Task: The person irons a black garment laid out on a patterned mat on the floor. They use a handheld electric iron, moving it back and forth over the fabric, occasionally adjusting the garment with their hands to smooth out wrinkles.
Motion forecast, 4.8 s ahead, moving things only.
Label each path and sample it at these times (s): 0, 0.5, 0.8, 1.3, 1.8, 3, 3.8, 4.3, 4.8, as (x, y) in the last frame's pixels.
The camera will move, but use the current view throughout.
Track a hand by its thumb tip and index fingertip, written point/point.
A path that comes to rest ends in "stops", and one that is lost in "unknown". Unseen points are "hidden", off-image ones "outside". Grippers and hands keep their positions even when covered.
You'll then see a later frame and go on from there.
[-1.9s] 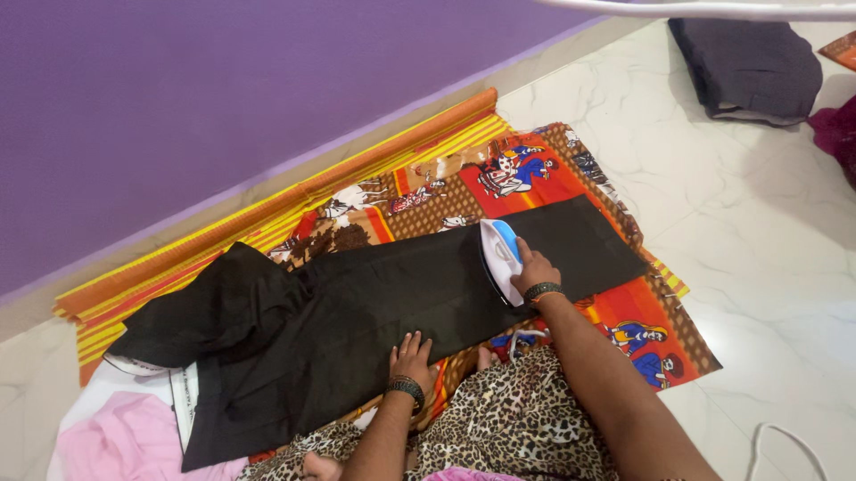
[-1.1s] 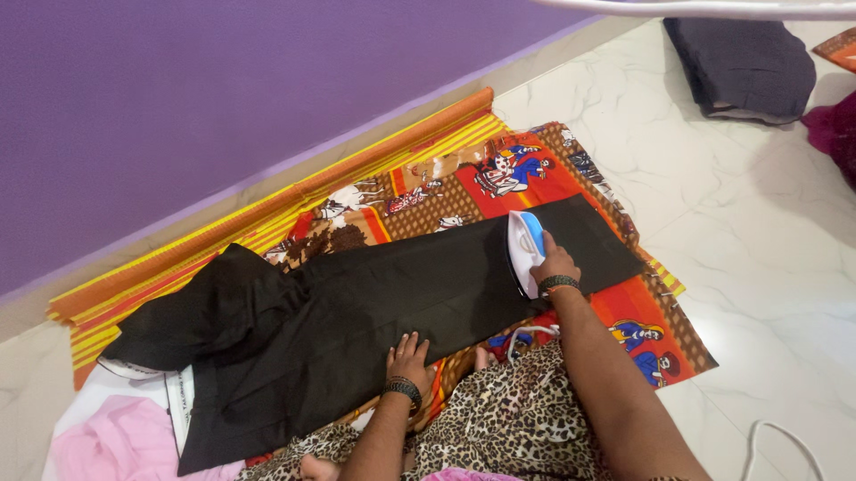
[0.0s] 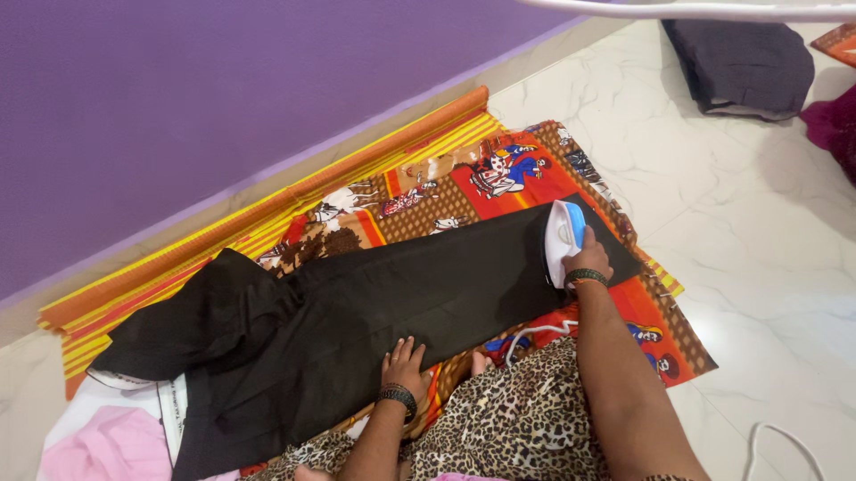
white and blue electric iron: (564, 240) (569, 238) (572, 242) (596, 250) (603, 254) (498, 268) (465, 287) (465, 285) (464, 274)
right hand: (562, 261)/(588, 227) (566, 257)/(596, 226) (572, 260)/(598, 229) (596, 263)/(621, 237) (594, 268)/(636, 241) (508, 285)/(514, 244) (488, 303)/(479, 260) (482, 296)/(485, 258) (481, 285)/(488, 252)

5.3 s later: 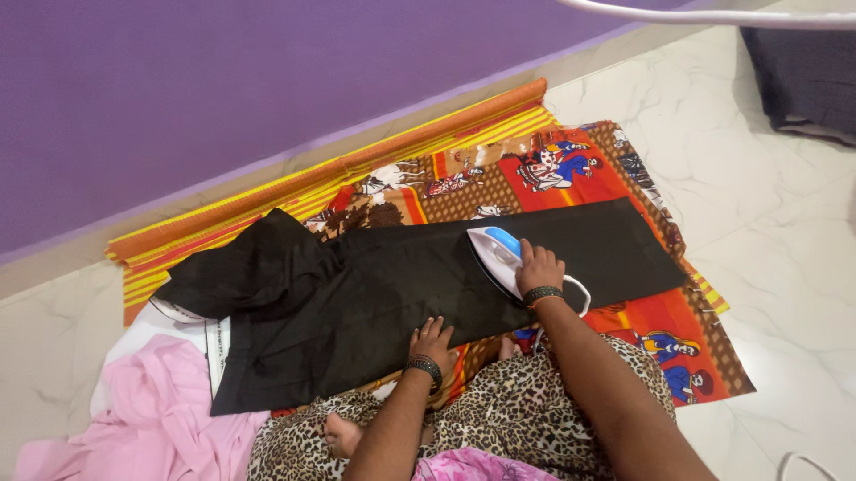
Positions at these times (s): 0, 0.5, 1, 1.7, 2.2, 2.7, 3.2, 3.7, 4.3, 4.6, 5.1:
white and blue electric iron: (500, 261) (480, 273) (477, 276) (471, 290) (465, 300) (462, 302) (460, 298) (449, 289) (421, 270) (398, 293) (371, 309)
left hand: (456, 352)/(450, 325) (455, 353)/(449, 325) (455, 352)/(448, 324) (455, 351)/(448, 325) (452, 350)/(446, 326) (451, 347)/(444, 327) (444, 349)/(432, 329) (402, 346)/(390, 327) (402, 350)/(389, 329) (401, 350)/(388, 330) (316, 363)/(296, 347)
right hand: (519, 268)/(524, 239) (504, 277)/(499, 251) (501, 279)/(497, 254) (495, 289)/(486, 267) (490, 297)/(476, 275) (481, 303)/(476, 274) (483, 297)/(478, 273) (470, 291)/(469, 266) (430, 273)/(439, 251) (416, 296)/(416, 271) (388, 311)/(386, 287)

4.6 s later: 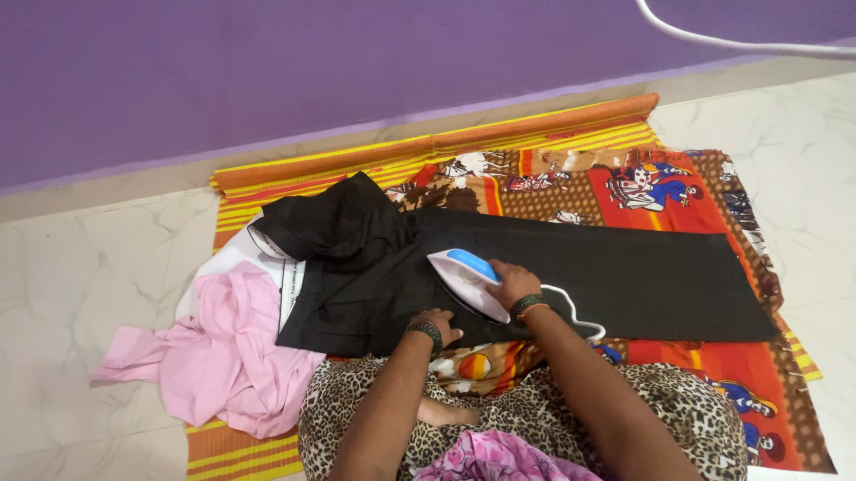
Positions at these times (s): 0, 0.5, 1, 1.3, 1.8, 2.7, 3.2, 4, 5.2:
white and blue electric iron: (469, 281) (441, 289) (398, 304) (415, 322) (521, 290) (476, 363) (481, 370) stops
left hand: (461, 335)/(450, 313) (379, 328)/(363, 309) (366, 336)/(336, 309) (361, 338)/(330, 306) (355, 338)/(333, 314) (352, 325)/(333, 309) (322, 249)/(285, 224) (325, 242)/(285, 222) (354, 250)/(356, 246)
right hand: (486, 286)/(491, 263) (456, 295)/(459, 271) (412, 307)/(411, 283) (433, 324)/(423, 296) (537, 302)/(541, 274) (502, 364)/(486, 335) (497, 373)/(486, 347) stops

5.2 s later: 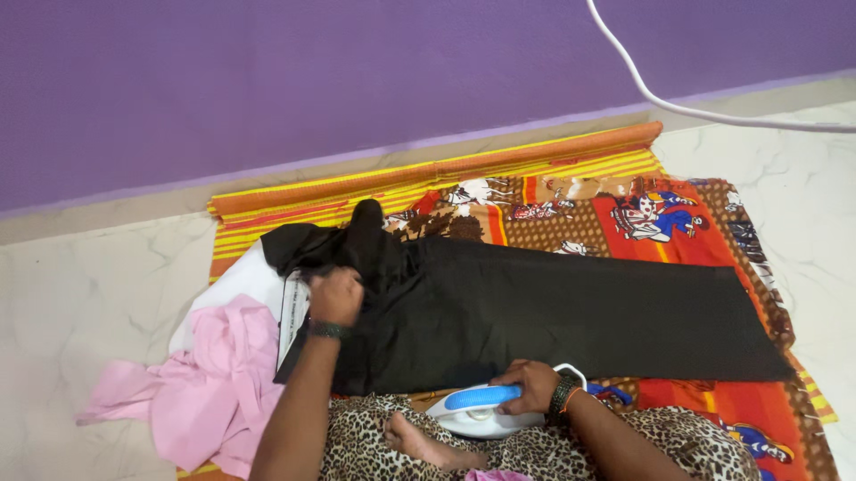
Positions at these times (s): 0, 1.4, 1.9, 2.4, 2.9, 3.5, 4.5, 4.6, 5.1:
black trousers: (479, 314) (490, 314) (492, 312) (485, 308) (480, 312) (479, 311) (494, 305) stops
left hand: (354, 283)/(356, 278) (353, 286)/(339, 274) (406, 216)/(392, 186) (527, 357)/(541, 330) (397, 366)/(375, 335) (353, 342)/(355, 326) (343, 347)/(341, 334) (338, 348)/(336, 334) (353, 367)/(336, 339)
right hand: (502, 413)/(494, 385) (508, 417)/(497, 394) (507, 417)/(496, 394) (503, 415)/(491, 382) (584, 306)/(603, 281) (575, 299)/(584, 300) (712, 320)/(727, 330) (703, 316)/(708, 329) (679, 296)/(695, 297)

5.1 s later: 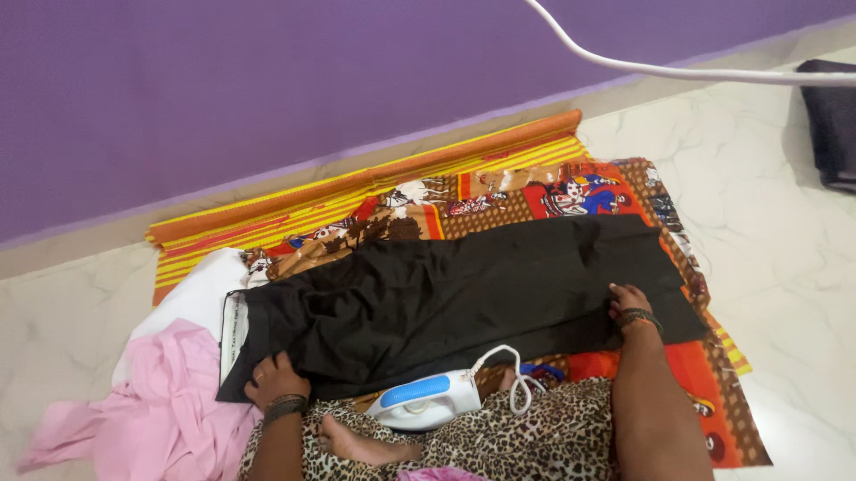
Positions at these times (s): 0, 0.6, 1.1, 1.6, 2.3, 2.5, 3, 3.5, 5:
left hand: (300, 378)/(280, 352) (312, 363)/(314, 341) (311, 363)/(314, 356) (311, 365)/(311, 359) (313, 368)/(312, 360) (314, 365)/(313, 355) (314, 367)/(312, 357) (321, 378)/(317, 363) (316, 370)/(315, 366)
right hand: (609, 280)/(625, 279) (614, 274)/(621, 273) (686, 314)/(688, 310) (646, 261)/(674, 243) (577, 263)/(579, 232) (697, 279)/(725, 255) (622, 282)/(651, 257) (482, 284)/(484, 260) (636, 292)/(684, 299)

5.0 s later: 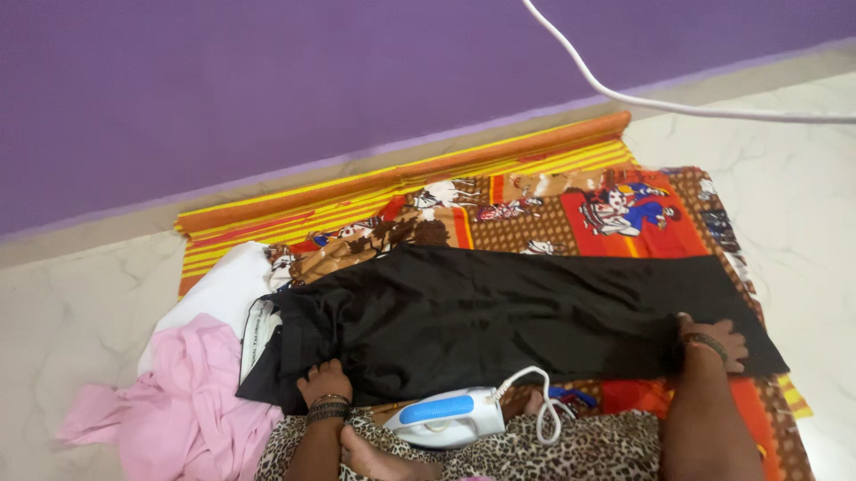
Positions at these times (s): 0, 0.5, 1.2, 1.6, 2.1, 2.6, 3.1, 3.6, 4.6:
white and blue electric iron: (445, 417) (445, 417) (445, 417) (445, 417) (445, 417) (430, 417) (469, 331) (472, 334) (571, 295)
left hand: (337, 373)/(335, 367) (347, 374)/(354, 344) (352, 387)/(359, 372) (352, 389)/(359, 371) (355, 387)/(359, 363) (358, 384)/(359, 359) (359, 384)/(358, 358) (359, 387)/(363, 354) (364, 391)/(369, 360)
right hand: (678, 313)/(732, 325) (718, 344)/(784, 356) (557, 309)/(569, 276) (641, 308)/(687, 302) (492, 364)/(485, 324) (454, 416)/(437, 387) (483, 342)/(493, 306) (488, 347)/(483, 301) (577, 306)/(595, 264)

